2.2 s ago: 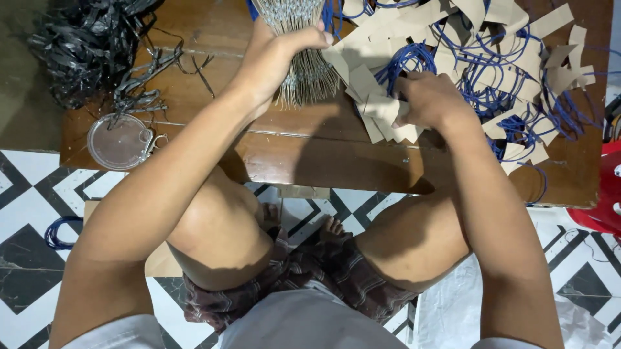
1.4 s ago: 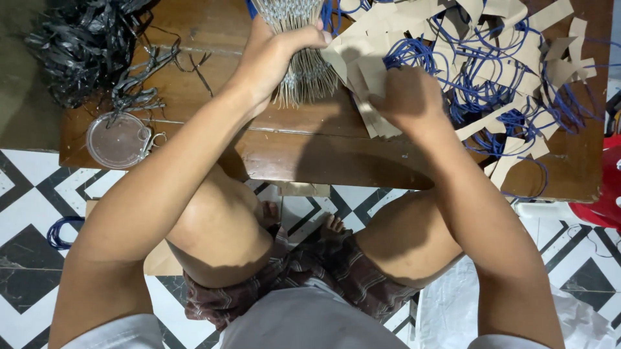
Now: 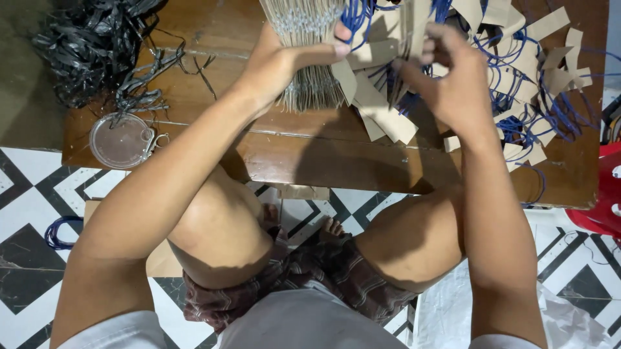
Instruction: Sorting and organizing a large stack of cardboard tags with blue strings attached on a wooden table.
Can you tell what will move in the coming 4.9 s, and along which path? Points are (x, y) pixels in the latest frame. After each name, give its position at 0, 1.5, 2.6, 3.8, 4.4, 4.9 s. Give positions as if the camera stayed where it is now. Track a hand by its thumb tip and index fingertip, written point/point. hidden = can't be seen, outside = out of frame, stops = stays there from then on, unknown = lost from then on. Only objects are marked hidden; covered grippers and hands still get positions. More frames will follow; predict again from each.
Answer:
thick stack of cardboard tags with blue strings: (307, 47) (328, 61) (330, 65) (335, 66) (335, 68) (341, 67)
small bunch of cardboard tags: (409, 48) (382, 51) (382, 55) (388, 58) (388, 58) hidden
left hand: (339, 55)/(341, 18) (362, 77)/(361, 40) (365, 81)/(368, 49) (370, 88)/(374, 59) (371, 87)/(377, 63) (377, 95)/(377, 62)
right hand: (399, 72)/(411, 32) (366, 88)/(395, 36) (366, 95)/(392, 40) (371, 86)/(399, 38) (375, 87)/(397, 37) (372, 88)/(378, 62)

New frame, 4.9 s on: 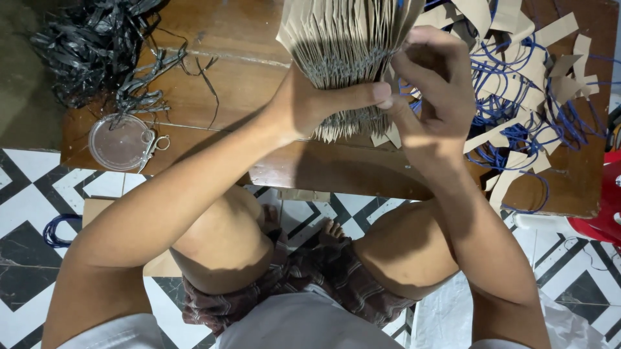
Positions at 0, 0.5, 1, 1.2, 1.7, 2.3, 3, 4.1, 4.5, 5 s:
thick stack of cardboard tags with blue strings: (347, 70) (353, 71) (360, 86) (366, 108) (374, 118) (376, 121) (379, 100) (311, 54) (339, 48) (349, 55)
left hand: (384, 99)/(384, 66) (384, 112)/(386, 58) (376, 141)/(389, 90) (359, 167)/(378, 136) (379, 161)/(383, 138) (383, 166)/(390, 127) (374, 151)/(388, 118) (320, 27)/(358, 5) (349, 21)/outside (393, 74)/(387, 31)
right hand: (378, 92)/(385, 66) (395, 87)/(413, 35) (400, 98)/(414, 92) (396, 149)/(414, 67) (367, 126)/(397, 35) (369, 118)/(371, 67) (378, 97)/(410, 31) (423, 136)/(379, 50) (527, 95)/outside (438, 48)/outside

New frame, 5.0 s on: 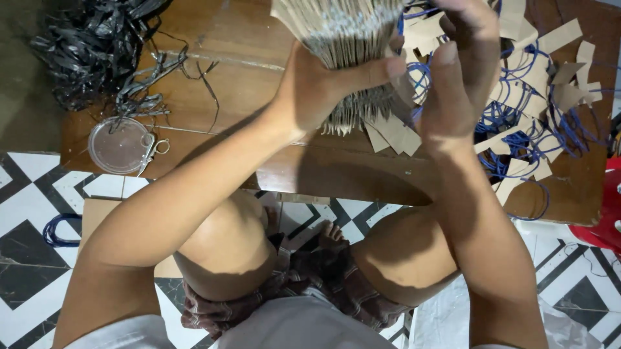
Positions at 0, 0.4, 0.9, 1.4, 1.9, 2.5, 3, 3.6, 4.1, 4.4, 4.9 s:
thick stack of cardboard tags with blue strings: (351, 56) (378, 96) (377, 105) (373, 94) (294, 54) (298, 54) (300, 54) (338, 71) (342, 72) stops
small bunch of cardboard tags: (398, 134) (398, 134) (398, 134) (398, 134) (398, 134) (379, 99) (411, 80) (434, 87) hidden hidden hidden
left hand: (394, 76)/(389, 33) (392, 152)/(401, 102) (390, 157)/(396, 112) (376, 138)/(386, 98) (321, 42)/(321, 24) (326, 53)/(327, 27) (335, 59)/(322, 4) (366, 101)/(371, 63) (371, 100)/(374, 60) (376, 93)/(383, 58) (381, 97)/(382, 66)
right hand: (439, 51)/(438, 1) (376, 92)/(394, 22) (367, 110)/(380, 34) (369, 91)/(377, 33) (373, 108)/(392, 95) (387, 123)/(379, 87) (394, 100)/(418, 15) (401, 85)/(460, 7) (381, 104)/(411, 44) (377, 108)/(402, 36) (372, 104)/(398, 46)

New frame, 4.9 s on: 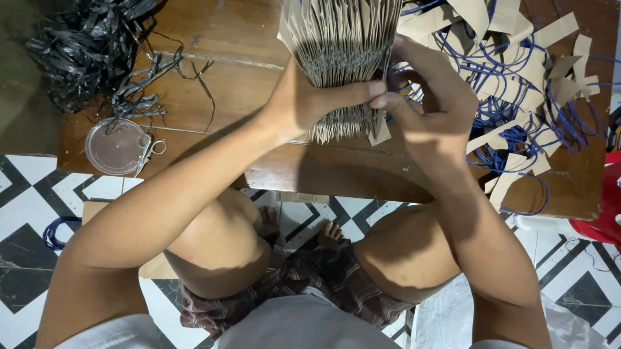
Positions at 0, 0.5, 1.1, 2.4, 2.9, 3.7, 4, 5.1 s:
thick stack of cardboard tags with blue strings: (342, 72) (354, 69) (373, 111) (305, 54) (297, 50) (305, 56) stops
small bunch of cardboard tags: (380, 133) (380, 133) hidden (365, 103) (372, 103) (399, 69) (375, 74) (366, 74)
left hand: (378, 94)/(379, 62) (378, 112)/(381, 60) (378, 159)/(386, 117) (335, 53)/(320, 9) (329, 50)/(329, 20) (340, 58)/(332, 11) (339, 59)/(335, 28) (339, 62)/(339, 36)
right hand: (369, 101)/(394, 42) (400, 92)/(435, 29) (388, 101)/(390, 62) (352, 116)/(365, 83) (374, 127)/(368, 82) (412, 68)/(420, 37) (391, 84)/(379, 48) (380, 87)/(373, 60)

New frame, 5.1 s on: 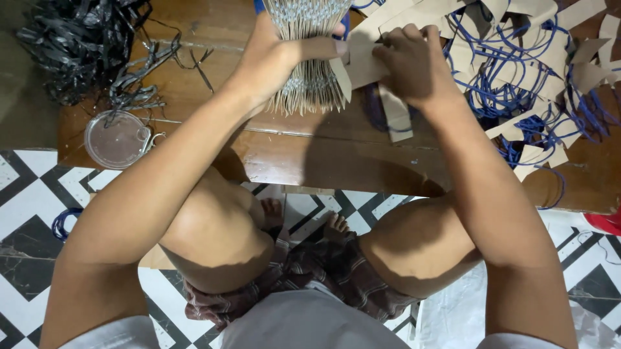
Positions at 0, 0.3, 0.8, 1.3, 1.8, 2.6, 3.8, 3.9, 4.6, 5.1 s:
thick stack of cardboard tags with blue strings: (307, 50) (308, 51) (305, 45) (328, 52) (333, 53) (336, 55) (391, 69) (393, 83) (293, 42) (291, 45)
small bunch of cardboard tags: (369, 64) (397, 43) (439, 51) (389, 61) (408, 46) (386, 57) hidden hidden hidden hidden
left hand: (340, 52)/(341, 24) (335, 50)/(348, 36) (333, 26)/(344, 31) (359, 52)/(361, 50) (370, 67)/(368, 26) (376, 63)/(375, 24) (379, 122)/(385, 59) (372, 142)/(382, 103) (306, 31)/(301, 10) (319, 31)/(314, 13)
right hand: (383, 78)/(377, 50) (418, 52)/(411, 22) (470, 47)/outside (397, 95)/(370, 58) (398, 77)/(440, 12) (378, 90)/(396, 33) (405, 150)/outside (370, 124)/(400, 51) (400, 71)/(403, 48) (403, 113)/(387, 97)

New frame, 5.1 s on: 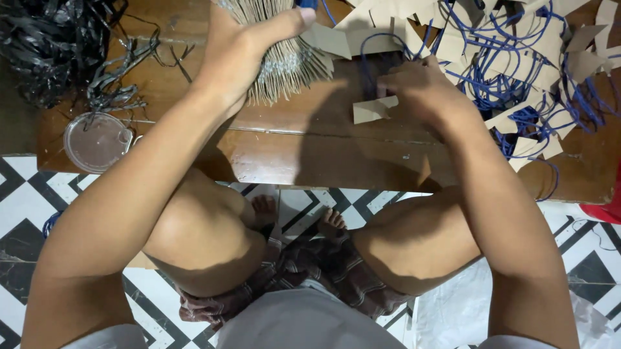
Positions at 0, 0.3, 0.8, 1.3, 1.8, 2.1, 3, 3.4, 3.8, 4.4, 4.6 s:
thick stack of cardboard tags with blue strings: (277, 39) (277, 42) (286, 47) (286, 42) (282, 37) (284, 36) (315, 49) (328, 49) (363, 100) (369, 102) (365, 66)
cardboard tag with blue string: (386, 107) (395, 79) (353, 79) (353, 79) (353, 79) (353, 79) (353, 79) (353, 79) hidden hidden hidden
small bunch of cardboard tags: hidden hidden (406, 34) (392, 42) (412, 32) outside (365, 51) hidden hidden hidden hidden
left hand: (305, 23)/(299, 4) (304, 23)/(298, 3) (314, 29)/outside (314, 32)/(315, 7) (317, 33)/(314, 2) (311, 23)/(312, 8) (358, 69)/(357, 29) (363, 91)/(364, 25) (357, 147)/(374, 96) (370, 150)/(381, 97) (365, 114)/(377, 46)
right hand: (399, 106)/(382, 89) (415, 78)/(409, 58) (427, 38)/(426, 21) (386, 48)/(408, 33) (406, 39)/(427, 34) outside (361, 83)/(366, 61) (385, 84)/(396, 39) (377, 86)/(385, 33) (367, 94)/(369, 42) (420, 71)/outside

